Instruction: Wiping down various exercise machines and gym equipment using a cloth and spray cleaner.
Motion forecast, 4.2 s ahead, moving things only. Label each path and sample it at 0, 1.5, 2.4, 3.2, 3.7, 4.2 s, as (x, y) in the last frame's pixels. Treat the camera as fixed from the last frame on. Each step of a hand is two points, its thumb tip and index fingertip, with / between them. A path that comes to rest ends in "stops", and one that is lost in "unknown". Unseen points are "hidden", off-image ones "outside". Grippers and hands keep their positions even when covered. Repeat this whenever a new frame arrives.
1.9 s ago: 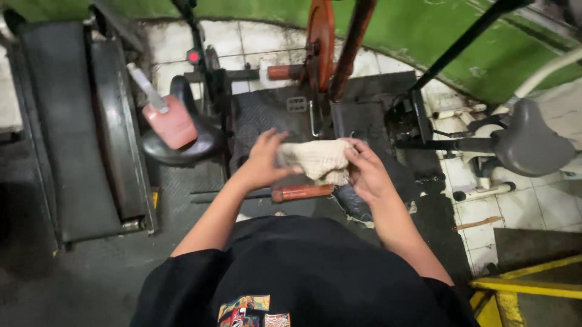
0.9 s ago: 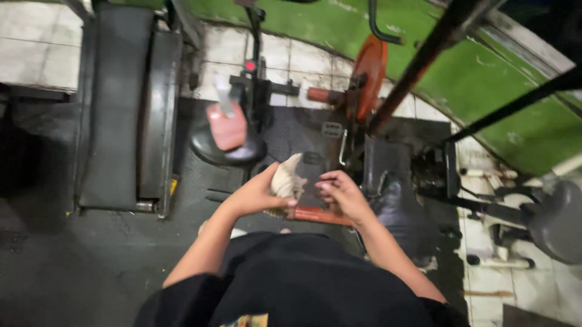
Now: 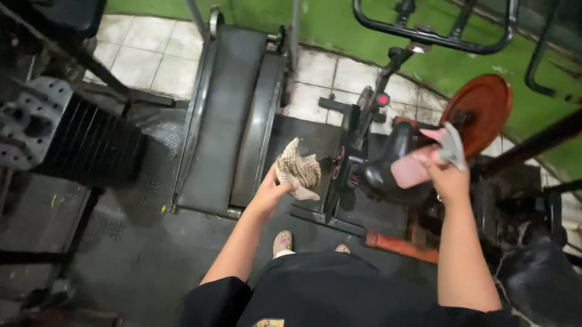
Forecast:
beige woven cloth: (297, 170) (262, 172) (286, 177) (473, 239) (432, 211) (370, 207)
pink spray bottle: (420, 163) (314, 209) (356, 196) outside (564, 305) hidden
left hand: (295, 185)/(291, 158) (262, 177)/(245, 165) (280, 178)/(269, 162) (474, 233)/(474, 213) (434, 208)/(429, 190) (370, 203)/(365, 186)
right hand: (421, 158)/(439, 136) (279, 203)/(275, 188) (356, 185)/(364, 161) outside (574, 315)/outside unknown

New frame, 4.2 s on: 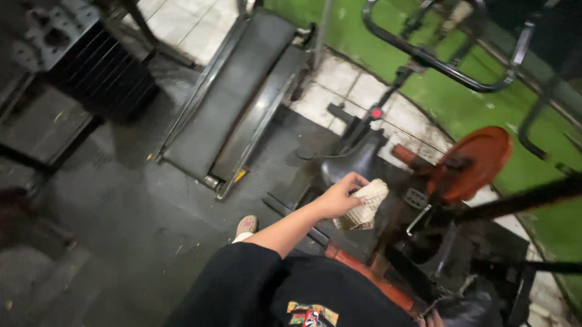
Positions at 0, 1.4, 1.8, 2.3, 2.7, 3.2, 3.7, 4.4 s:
beige woven cloth: (363, 205) (280, 140) (315, 138) (320, 124) (308, 89) (332, 63) outside outside
left hand: (364, 201)/(366, 184) (278, 146)/(271, 134) (307, 139)/(303, 126) (308, 127)/(307, 114) (295, 90)/(292, 85) (316, 63)/(315, 59) outside outside

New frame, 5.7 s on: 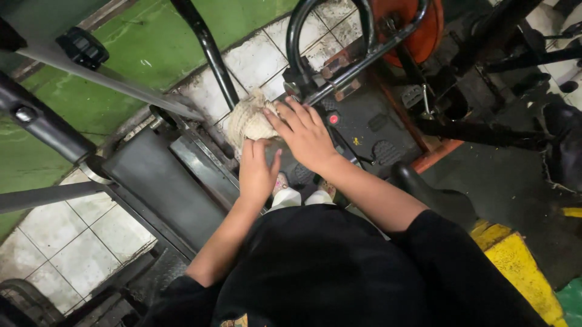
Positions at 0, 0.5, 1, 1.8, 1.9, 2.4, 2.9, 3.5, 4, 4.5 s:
beige woven cloth: (252, 121) (319, 91) (342, 5) (365, 7) (370, 11) (375, 38) outside (398, 13) (388, 27) (392, 53)
left hand: (280, 153)/(268, 141) (296, 109)/(301, 78) (332, 31)/outside (354, 1)/outside (359, 5)/outside (377, 27)/(378, 23) unknown
right hand: (284, 131)/(267, 110) (332, 100)/(322, 70) (342, 24)/outside (366, 31)/(384, 2) (369, 36)/(387, 8) (385, 50)/(389, 38) outside (399, 27)/outside (386, 76)/(408, 51) (398, 104)/(403, 78)

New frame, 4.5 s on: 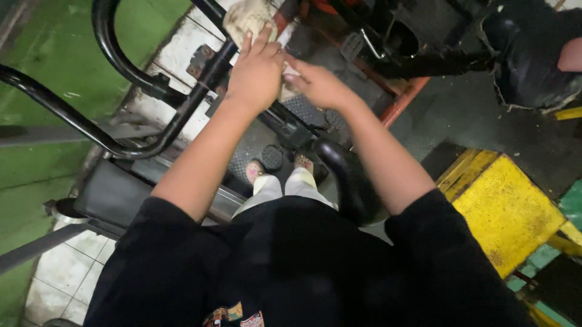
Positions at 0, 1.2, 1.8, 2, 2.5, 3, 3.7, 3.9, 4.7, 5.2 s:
beige woven cloth: (255, 32) (368, 166) (364, 160) (376, 158) (357, 151) (357, 150) (372, 151) (370, 150) (363, 142) (371, 138)
left hand: (277, 71)/(279, 53) (366, 195)/(382, 166) (369, 172)/(366, 141) (381, 158)/(369, 129) (377, 163)/(347, 142) (382, 156)/(350, 138) (388, 173)/(358, 152) (386, 174)/(357, 152) (376, 164)/(349, 146) (381, 171)/(353, 146)
right hand: (288, 81)/(282, 52) (375, 192)/(387, 194) (366, 184)/(373, 160) (373, 182)/(374, 148) (376, 181)/(358, 160) (380, 180)/(363, 162) (387, 183)/(367, 170) (385, 180)/(366, 168) (363, 165)/(359, 153) (371, 169)/(361, 158)

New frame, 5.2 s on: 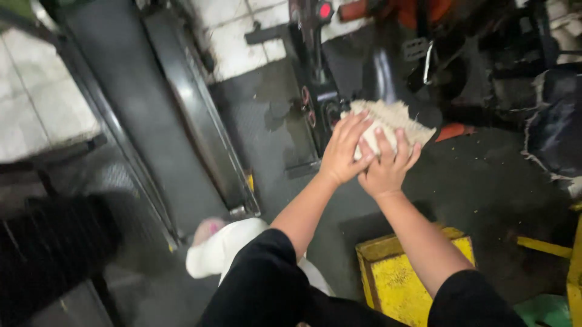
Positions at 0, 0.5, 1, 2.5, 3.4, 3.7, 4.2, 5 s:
beige woven cloth: (387, 127) (367, 141) (433, 128) (568, 146) (549, 156) (560, 159) (553, 163) (518, 152)
left hand: (374, 157)/(369, 121) (345, 166)/(356, 135) (406, 144)/(428, 121) (528, 134)/(566, 125) (524, 137)/(555, 131) (525, 136)/(561, 132) (524, 143)/(550, 132) (498, 140)/(527, 137)
right hand: (361, 155)/(362, 139) (344, 165)/(348, 152) (393, 147)/(415, 140) (505, 162)/(542, 154) (526, 174)/(565, 207) (531, 177)/(573, 208) (525, 180)/(565, 212) (485, 164)/(521, 188)

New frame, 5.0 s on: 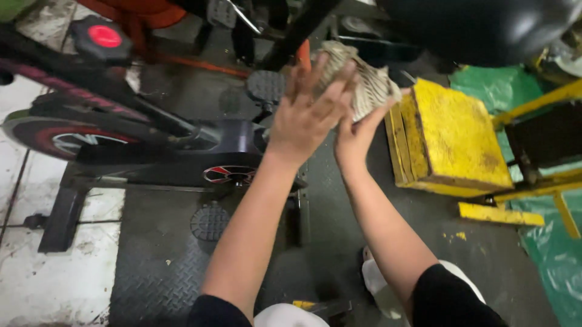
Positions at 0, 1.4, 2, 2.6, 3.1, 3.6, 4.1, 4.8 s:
beige woven cloth: (359, 82) (384, 276) outside outside (178, 269) (171, 268) (144, 299) outside
left hand: (339, 99)/(356, 77) (391, 309)/(377, 285) outside outside outside outside outside/(54, 295) outside
right hand: (349, 109)/(393, 94) (380, 291)/(369, 263) outside/(472, 313) outside/(297, 277) (217, 277)/(187, 256) (197, 276)/(177, 261) (158, 291)/(134, 287) outside

